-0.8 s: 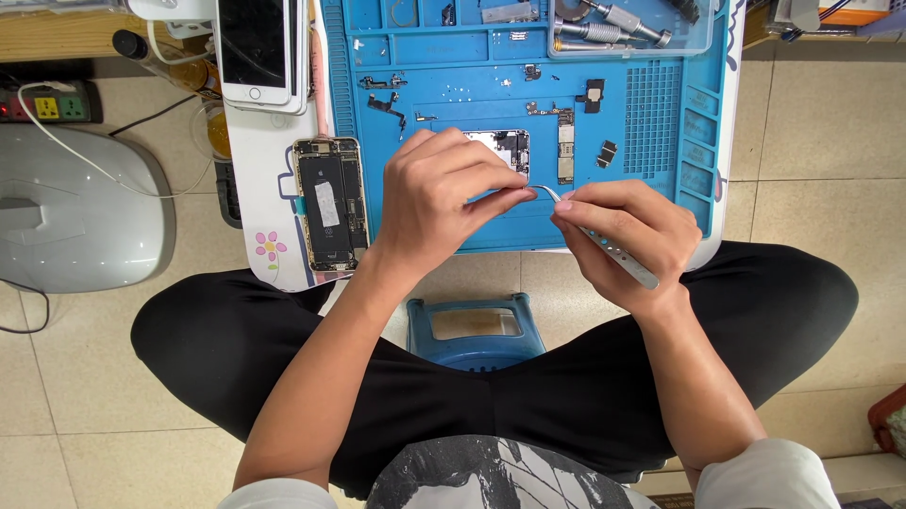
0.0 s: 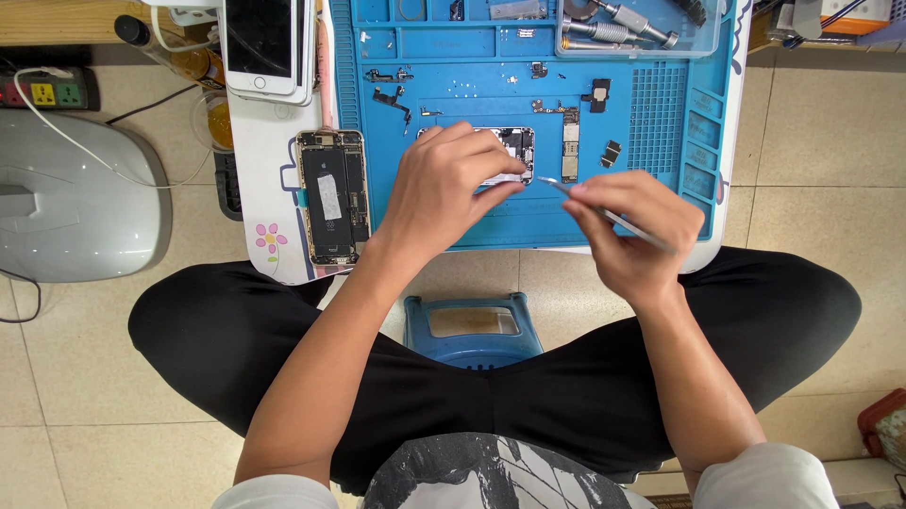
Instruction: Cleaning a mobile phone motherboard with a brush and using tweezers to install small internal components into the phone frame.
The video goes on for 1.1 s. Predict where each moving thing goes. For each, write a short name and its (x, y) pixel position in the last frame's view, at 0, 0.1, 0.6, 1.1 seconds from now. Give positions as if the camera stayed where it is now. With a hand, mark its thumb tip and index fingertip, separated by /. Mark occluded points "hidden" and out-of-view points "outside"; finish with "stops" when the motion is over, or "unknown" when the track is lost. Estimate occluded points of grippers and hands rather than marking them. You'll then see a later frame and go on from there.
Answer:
curved metal tweezers: (610, 215) (611, 193) (574, 179) (566, 179)
left hand: (517, 175)/(517, 173) (502, 179)/(498, 177) (500, 214)/(505, 182) (500, 214)/(508, 183)
right hand: (564, 190)/(565, 193) (571, 174)/(571, 177) (545, 171)/(541, 173) (539, 170)/(537, 170)

